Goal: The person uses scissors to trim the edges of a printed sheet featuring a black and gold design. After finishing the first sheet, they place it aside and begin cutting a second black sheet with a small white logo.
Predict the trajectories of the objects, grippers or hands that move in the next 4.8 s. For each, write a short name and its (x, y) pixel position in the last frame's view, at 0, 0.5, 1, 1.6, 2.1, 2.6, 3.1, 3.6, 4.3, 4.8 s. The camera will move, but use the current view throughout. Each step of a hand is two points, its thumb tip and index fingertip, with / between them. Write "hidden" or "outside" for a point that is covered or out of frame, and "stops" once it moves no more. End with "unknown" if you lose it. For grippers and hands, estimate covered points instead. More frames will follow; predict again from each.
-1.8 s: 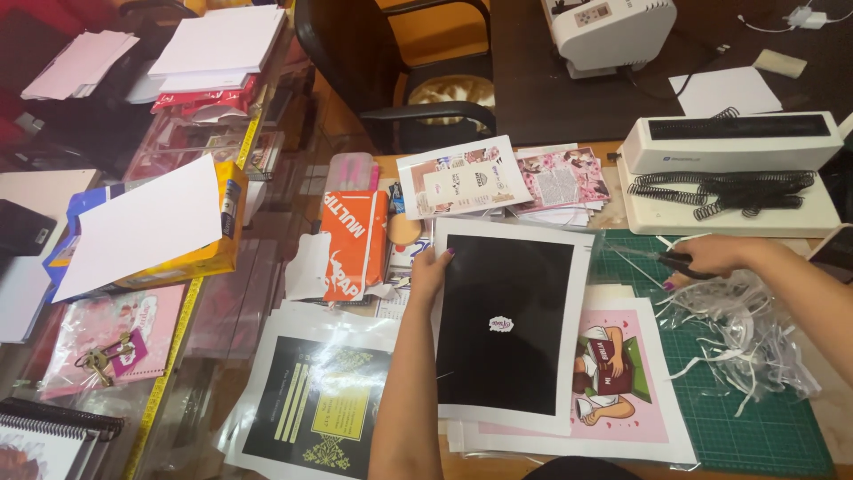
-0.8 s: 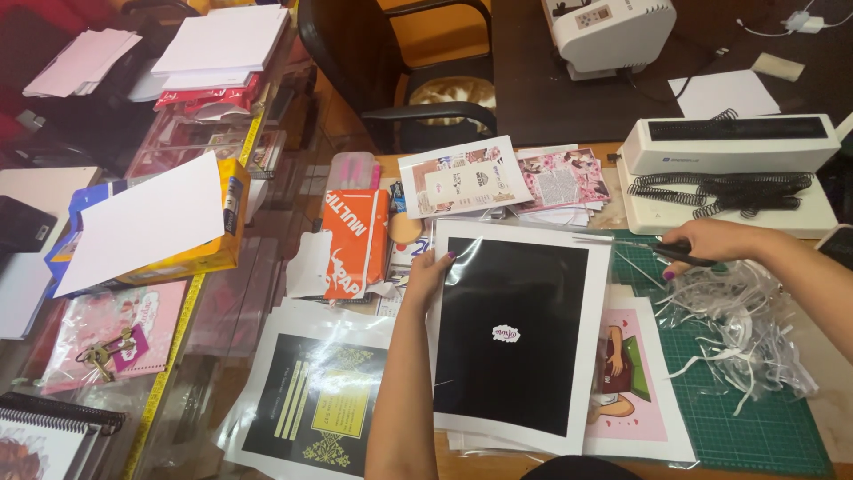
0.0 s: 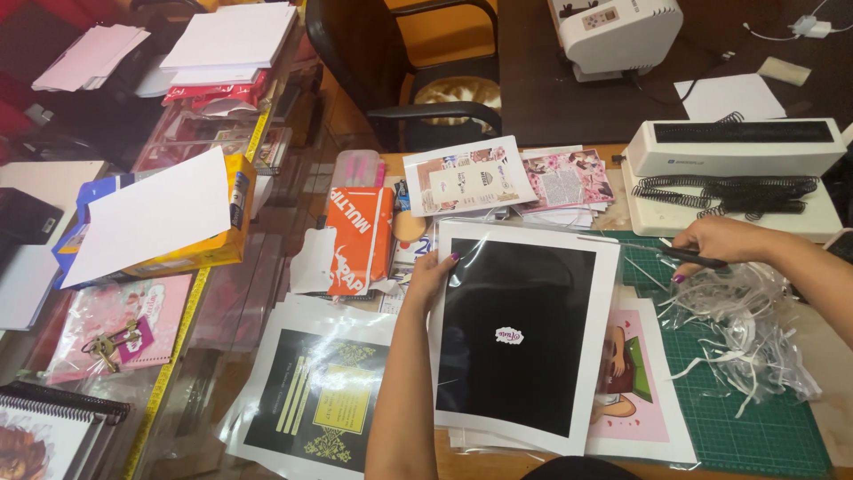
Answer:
black laminated sheet with small white logo: (510, 335) (505, 322) (506, 333) (503, 337) (503, 336) (485, 334) (485, 328) (485, 332) (484, 331) (491, 332)
black-handled scissors: (668, 252) (655, 249) (668, 253) (683, 266) (687, 266) (747, 267) (670, 284) (648, 274) (674, 265) (634, 264)
left hand: (458, 257)/(457, 258) (451, 256)/(454, 250) (454, 256)/(457, 250) (456, 256)/(460, 250) (459, 256)/(459, 259) (437, 262)/(432, 264) (436, 255)/(434, 259) (441, 259)/(436, 266) (438, 257)/(443, 251) (449, 258)/(448, 260)
right hand: (674, 281)/(697, 269) (665, 275)/(677, 269) (680, 282)/(697, 276) (703, 295)/(704, 292) (703, 299)/(718, 292) (749, 297)/(768, 285) (679, 306)/(664, 296) (654, 303)/(652, 290) (687, 291)/(679, 288) (645, 285)/(650, 281)

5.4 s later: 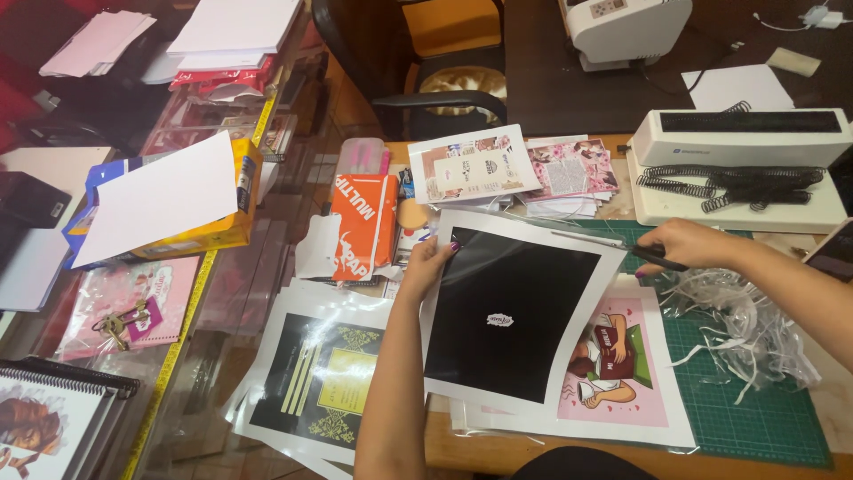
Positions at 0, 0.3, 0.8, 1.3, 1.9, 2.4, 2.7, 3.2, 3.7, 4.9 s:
black laminated sheet with small white logo: (500, 319) (505, 319) (511, 323) (510, 330) (520, 329) (515, 331) (523, 330) (522, 331) (528, 332) (537, 350)
black-handled scissors: (634, 249) (622, 250) (617, 247) (608, 251) (616, 251) (616, 255) (615, 254) (618, 253) (611, 253) (569, 251)
left hand: (456, 244)/(457, 244) (469, 247)/(469, 249) (472, 250)/(476, 250) (474, 247)/(477, 245) (478, 246)/(480, 248) (476, 248)/(480, 243) (482, 246)/(486, 243) (479, 249)/(482, 243) (487, 255)/(490, 254) (503, 269)/(499, 273)
right hand: (636, 276)/(659, 269) (626, 282)/(647, 266) (622, 283)/(639, 265) (615, 284)/(634, 262) (617, 282)/(635, 268) (620, 287)/(642, 266) (620, 285)/(630, 270) (619, 283)/(644, 269) (615, 284)/(638, 268) (575, 282)/(588, 266)

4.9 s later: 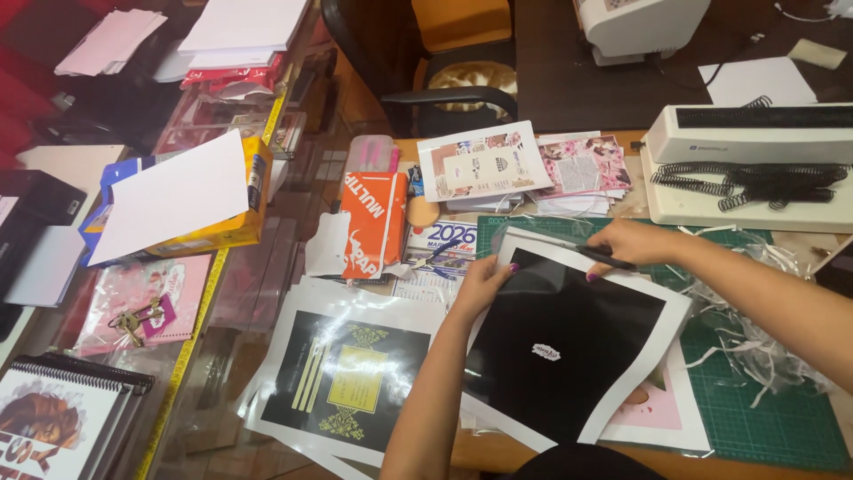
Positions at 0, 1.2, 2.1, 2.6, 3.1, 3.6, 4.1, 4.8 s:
black laminated sheet with small white logo: (548, 349) (513, 334) (545, 314) (554, 288) (506, 277) (502, 288) (501, 298) (506, 308)
black-handled scissors: (581, 249) (646, 273) (603, 186) (664, 177) (691, 228) (675, 231) (677, 230) (665, 239)
left hand: (514, 267)/(509, 271) (477, 252)/(480, 251) (476, 294)/(472, 280) (462, 280)/(464, 276) (416, 250)/(421, 247) (413, 254)/(409, 263) (412, 260)/(411, 266) (418, 262)/(419, 265)
right hand: (588, 281)/(601, 265) (651, 296)/(657, 292) (595, 222)/(595, 208) (643, 209)/(646, 195) (696, 256)/(688, 229) (682, 256)/(693, 254) (684, 259)/(707, 246) (672, 271)/(693, 256)

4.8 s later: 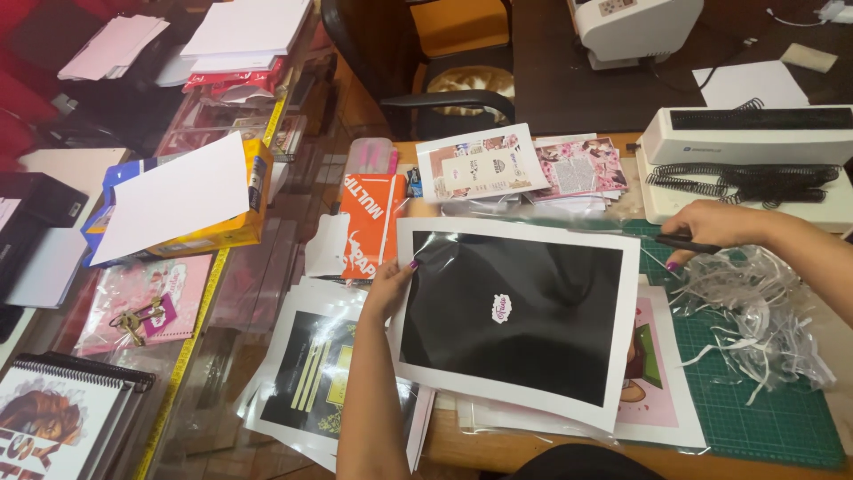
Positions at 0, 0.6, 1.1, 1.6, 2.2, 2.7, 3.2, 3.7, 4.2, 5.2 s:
black laminated sheet with small white logo: (504, 308) (510, 311) (508, 311) (513, 314) (523, 316) (532, 319) (544, 320) (560, 325) (561, 329) (568, 342)
black-handled scissors: (660, 239) (644, 247) (657, 252) (644, 250) (637, 247) (629, 243) (621, 243) (616, 243) (595, 244) (569, 246)
left hand: (417, 263)/(418, 266) (426, 263)/(431, 260) (423, 260)/(428, 258) (429, 262)/(436, 256) (439, 264)/(445, 257) (444, 268)/(451, 260) (456, 268)/(463, 261) (470, 272)/(476, 265) (473, 274)/(481, 266) (490, 278)/(490, 276)
right hand: (667, 270)/(687, 255) (655, 270)/(664, 264) (667, 280)/(675, 270) (655, 273)/(661, 269) (641, 271)/(645, 272) (637, 264)/(651, 262) (627, 263)/(637, 262) (622, 259)/(630, 260) (610, 255)/(617, 256) (579, 267)/(583, 255)

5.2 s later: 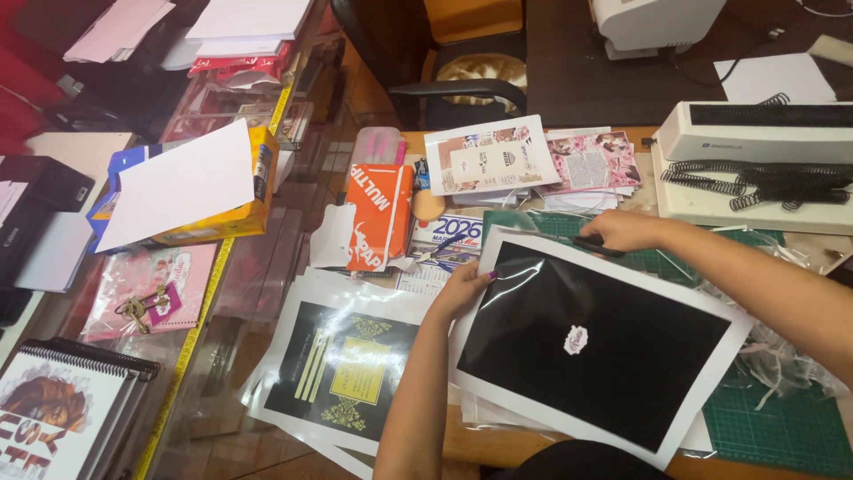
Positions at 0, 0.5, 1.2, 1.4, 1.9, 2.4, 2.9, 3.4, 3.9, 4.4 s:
black laminated sheet with small white logo: (577, 340) (584, 341) (570, 313) (572, 282) (529, 287) (505, 299) (502, 306) (505, 312) (505, 316) (513, 325)
black-handled scissors: (581, 241) (567, 240) (569, 206) (616, 170) (625, 196) (653, 215) (648, 215) (647, 213) (634, 219) (621, 225)
left hand: (498, 273)/(498, 271) (506, 274)/(503, 276) (493, 250)/(492, 253) (450, 256)/(456, 259) (460, 229)/(457, 225) (447, 236)/(446, 237) (446, 241)/(446, 240) (449, 243)/(452, 242) (451, 248)/(453, 245) (462, 251)/(464, 249)
right hand: (591, 263)/(595, 251) (571, 264)/(574, 253) (575, 240)/(570, 229) (605, 206)/(606, 193) (612, 229)/(616, 224) (661, 246)/(664, 234) (656, 248)/(673, 232) (657, 244)/(675, 232) (641, 250)/(667, 233) (638, 245)/(643, 244)

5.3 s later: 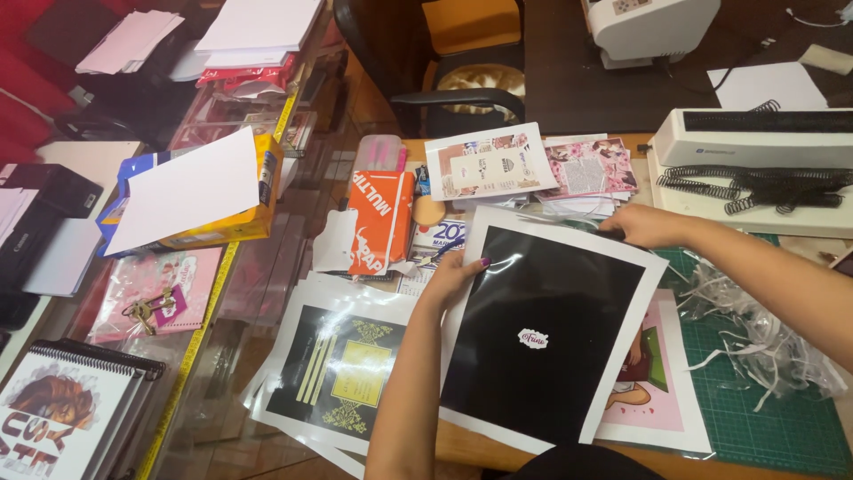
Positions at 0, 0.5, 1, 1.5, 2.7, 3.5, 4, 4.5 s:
black laminated sheet with small white logo: (533, 339) (539, 338) (540, 346) (497, 345) (529, 296) (485, 279) (496, 297) (499, 284)
black-handled scissors: (600, 232) (586, 230) (576, 239) (577, 237) (638, 254) (662, 230) (655, 227) (665, 211)
left hand: (493, 262)/(490, 260) (500, 264)/(497, 262) (512, 275)/(509, 273) (500, 271)/(495, 270) (465, 278)/(460, 274) (409, 265)/(410, 256) (418, 275)/(420, 269) (420, 263)/(423, 256)
right hand: (606, 260)/(601, 249) (596, 259)/(592, 249) (582, 264)/(583, 253) (567, 269)/(570, 268) (613, 274)/(622, 265) (664, 254)/(659, 244) (660, 253)/(671, 246) (675, 241)/(695, 229)

